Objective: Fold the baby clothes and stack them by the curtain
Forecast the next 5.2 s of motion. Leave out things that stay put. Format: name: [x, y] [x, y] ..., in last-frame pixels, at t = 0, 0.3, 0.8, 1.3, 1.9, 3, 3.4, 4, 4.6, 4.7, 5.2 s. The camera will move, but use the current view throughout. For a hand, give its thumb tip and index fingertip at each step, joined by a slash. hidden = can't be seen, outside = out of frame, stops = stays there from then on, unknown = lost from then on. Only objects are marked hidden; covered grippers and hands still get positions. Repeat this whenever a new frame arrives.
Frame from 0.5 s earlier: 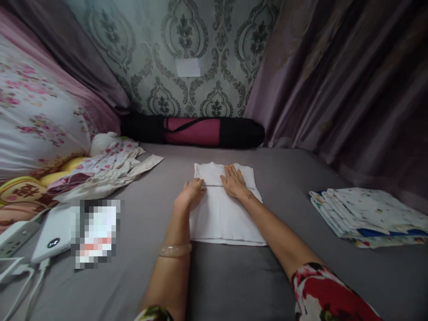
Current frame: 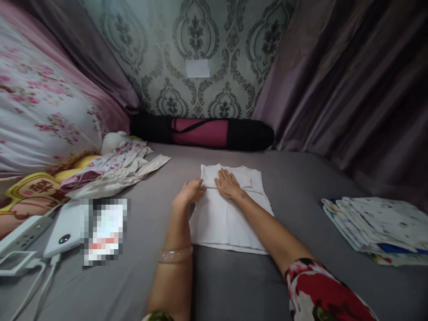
white baby shirt: [229, 209] [229, 209] [229, 209] [229, 209] [229, 209] [229, 209] [229, 209] [229, 209] [233, 208] [233, 207] [234, 193]
left hand: [204, 189]/[205, 186] [200, 188]/[202, 188] [196, 187]/[197, 188] [193, 187]/[196, 187] [205, 188]/[210, 182] [214, 190]/[216, 183] [220, 190]/[213, 181] [214, 202]/[207, 186] [195, 246]/[202, 243] [190, 243]/[201, 241] [194, 208]/[194, 206]
right hand: [216, 178]/[220, 170] [213, 173]/[218, 165] [204, 176]/[207, 168] [195, 176]/[198, 167] [216, 177]/[220, 169] [244, 176]/[247, 170] [246, 178]/[249, 171] [274, 237]/[267, 219] [289, 254]/[272, 249] [289, 252]/[271, 247] [283, 218]/[277, 214]

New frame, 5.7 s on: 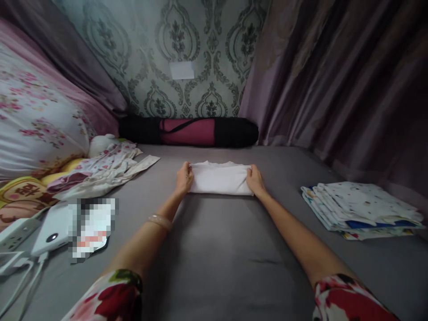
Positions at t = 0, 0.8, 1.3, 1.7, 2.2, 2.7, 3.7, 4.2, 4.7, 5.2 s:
left hand: [190, 168]/[193, 166] [192, 163]/[191, 168] [189, 185]/[184, 189] [185, 186]/[183, 189] [200, 176]/[201, 174] [211, 176]/[211, 169] [198, 171]/[192, 166] [194, 178]/[191, 172] stops
right hand: [249, 170]/[247, 168] [246, 166]/[247, 172] [248, 186]/[251, 191] [252, 188]/[251, 191] [231, 176]/[229, 174] [214, 177]/[213, 169] [237, 175]/[240, 168] [236, 174]/[238, 167] [233, 174]/[237, 168] [224, 174]/[227, 168]

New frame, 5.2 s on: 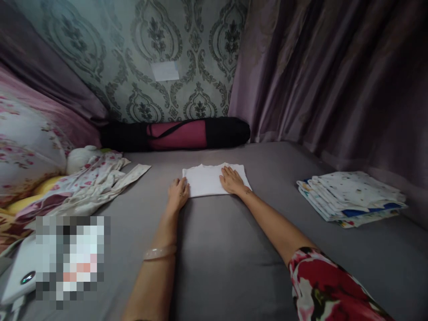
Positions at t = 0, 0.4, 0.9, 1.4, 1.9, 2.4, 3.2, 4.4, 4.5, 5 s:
left hand: [187, 185]/[186, 179] [185, 184]/[185, 179] [184, 183]/[185, 179] [184, 184]/[184, 180] [178, 185]/[180, 180] [172, 184]/[175, 178] [210, 176]/[210, 168] [204, 176]/[198, 171] [203, 175]/[196, 170] [195, 174]/[188, 171]
right hand: [221, 177]/[223, 169] [211, 177]/[213, 169] [203, 177]/[205, 170] [195, 178]/[197, 170] [187, 181]/[190, 172] [178, 182]/[182, 174] [215, 175]/[214, 166] [221, 175]/[224, 168] [222, 174]/[225, 167] [231, 172]/[236, 166]

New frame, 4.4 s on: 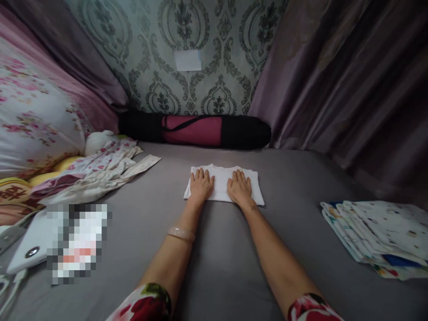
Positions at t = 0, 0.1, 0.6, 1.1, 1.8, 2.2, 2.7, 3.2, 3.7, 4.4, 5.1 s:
white baby shirt: [223, 185] [223, 185] [223, 185] [223, 185] [223, 185] [223, 185] [224, 184] [226, 182] [230, 208] [222, 212] [221, 208]
left hand: [213, 177]/[207, 171] [212, 176]/[205, 170] [203, 174]/[196, 169] [217, 176]/[213, 169] [220, 181]/[218, 173] [218, 179]/[218, 174] [202, 172]/[203, 168] [200, 169]/[198, 168] [191, 183]/[192, 180] [175, 223]/[189, 218] [218, 210]/[218, 197]
right hand: [231, 180]/[235, 172] [232, 179]/[237, 171] [243, 178]/[250, 172] [234, 175]/[236, 168] [224, 180]/[225, 171] [229, 175]/[228, 170] [246, 175]/[245, 168] [252, 174]/[249, 171] [271, 193]/[268, 186] [272, 232]/[254, 226] [220, 211]/[219, 197]

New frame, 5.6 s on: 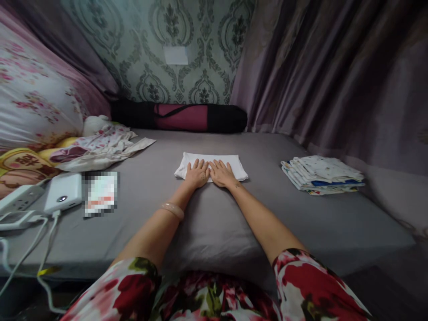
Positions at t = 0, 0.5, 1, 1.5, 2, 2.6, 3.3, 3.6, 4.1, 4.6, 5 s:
left hand: [209, 170]/[208, 163] [209, 169]/[201, 161] [203, 165]/[198, 159] [203, 164]/[195, 158] [203, 164]/[195, 158] [206, 158]/[205, 154] [203, 160]/[201, 155] [201, 160]/[199, 156] [194, 162]/[191, 157] [210, 173]/[208, 165] [198, 164]/[195, 159]
right hand: [211, 170]/[210, 162] [216, 166]/[220, 160] [225, 164]/[227, 159] [225, 164]/[231, 158] [225, 164]/[231, 159] [216, 158]/[217, 153] [216, 160]/[218, 154] [219, 162]/[221, 156] [230, 162]/[231, 157] [214, 171]/[212, 163] [226, 163]/[223, 158]

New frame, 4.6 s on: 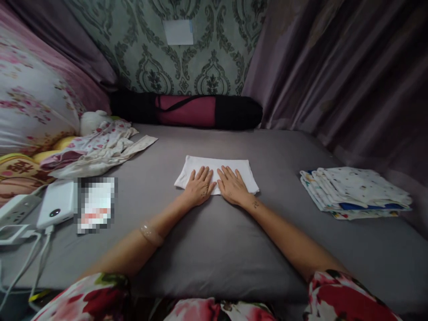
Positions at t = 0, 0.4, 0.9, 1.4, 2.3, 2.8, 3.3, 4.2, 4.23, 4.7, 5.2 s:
white baby shirt: [217, 175] [217, 175] [217, 177] [215, 177] [360, 180] [385, 176] [364, 182] [364, 183] [364, 183] [364, 183] hidden
left hand: [215, 184]/[213, 172] [200, 172]/[198, 165] [189, 170]/[184, 173] [192, 168]/[187, 167] [337, 159]/[331, 151] [366, 166]/[356, 155] [347, 183]/[331, 174] [262, 187]/[263, 185] [255, 186]/[257, 184] [200, 178]/[204, 175] [201, 181]/[204, 176]
right hand: [218, 182]/[217, 170] [233, 173]/[230, 165] [246, 174]/[248, 180] [244, 177]/[244, 173] [415, 172]/[396, 158] [423, 172]/[404, 159] [405, 182]/[388, 171] unknown

